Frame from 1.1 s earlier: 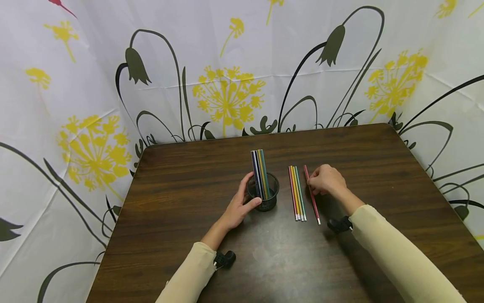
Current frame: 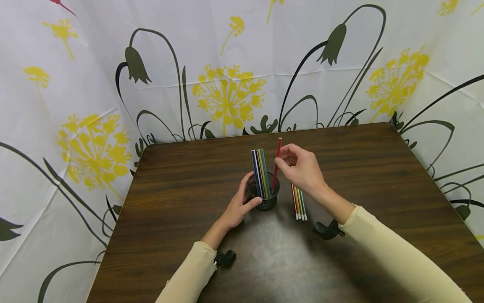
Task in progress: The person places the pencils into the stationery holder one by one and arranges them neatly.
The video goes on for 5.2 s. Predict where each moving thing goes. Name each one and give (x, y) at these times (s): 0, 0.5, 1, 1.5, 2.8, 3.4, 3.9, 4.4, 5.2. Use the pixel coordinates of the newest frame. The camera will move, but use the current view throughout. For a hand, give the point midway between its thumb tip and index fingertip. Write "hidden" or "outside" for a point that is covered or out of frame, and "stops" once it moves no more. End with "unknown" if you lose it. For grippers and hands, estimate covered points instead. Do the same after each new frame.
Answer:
red pencil: (276, 166) (271, 176) (271, 177) (270, 175) (270, 173) stops
teal pencil: (302, 200) (302, 200) (302, 200) (302, 200) (302, 200) (302, 200) (304, 193) (312, 199) (308, 167)
right hand: (267, 158) (261, 172) (261, 173) (260, 169) (259, 166) (290, 178) (290, 181) (296, 186) (294, 154)

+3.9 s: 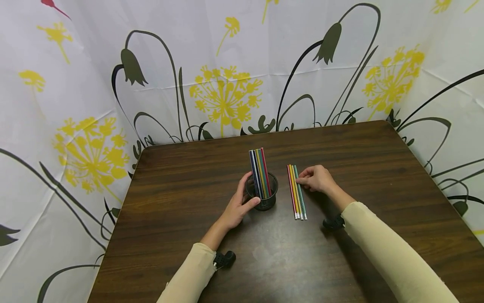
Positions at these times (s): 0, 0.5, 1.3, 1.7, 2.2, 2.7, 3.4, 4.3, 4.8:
teal pencil: (300, 192) (309, 197) (301, 165) (281, 156) (269, 174) stops
right hand: (288, 180) (294, 185) (291, 154) (273, 148) (259, 168) stops

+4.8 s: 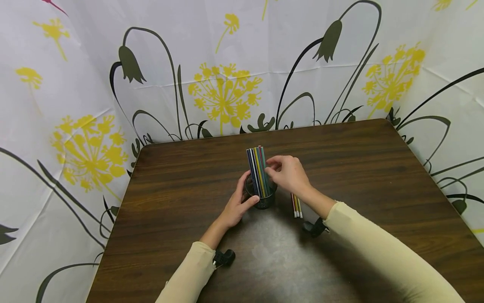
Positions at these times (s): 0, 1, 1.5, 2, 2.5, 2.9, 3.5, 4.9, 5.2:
gold pencil: (299, 205) (296, 191) (303, 196) (308, 196) (298, 168) (280, 155) (267, 173) (262, 170) (262, 171)
right hand: (256, 166) (285, 178) (290, 182) (294, 183) (286, 156) (274, 146) (257, 168) (253, 166) (253, 166)

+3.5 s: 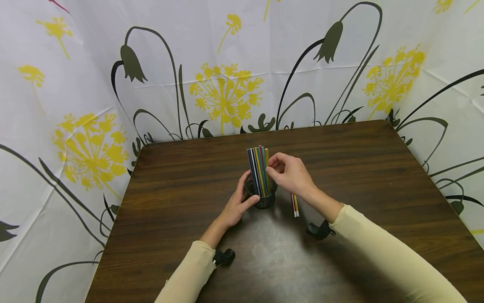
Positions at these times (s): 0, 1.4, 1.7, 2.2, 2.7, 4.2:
yellow pencil: (296, 204) (296, 204) (296, 204) (296, 204) (296, 204) (308, 197)
right hand: (258, 168) (254, 165) (254, 165) (255, 165) (279, 166) (293, 182)

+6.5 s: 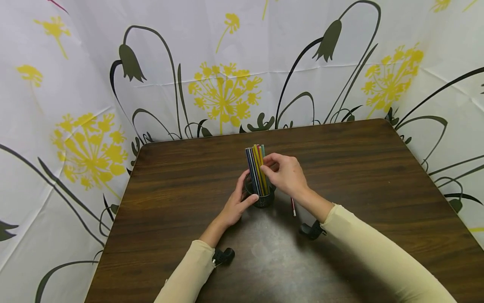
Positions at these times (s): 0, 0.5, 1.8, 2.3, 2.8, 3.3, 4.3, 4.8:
red striped pencil: (293, 206) (293, 206) (293, 206) (293, 206) (294, 190) (298, 190) (303, 160) hidden
right hand: (253, 164) (251, 164) (250, 166) (274, 159) (277, 176) (280, 177) (288, 148) (271, 142)

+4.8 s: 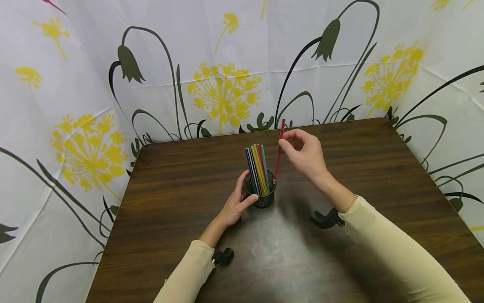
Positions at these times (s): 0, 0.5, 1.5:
red striped pencil: (279, 151) (262, 171) (256, 172)
right hand: (270, 142) (252, 163) (246, 168)

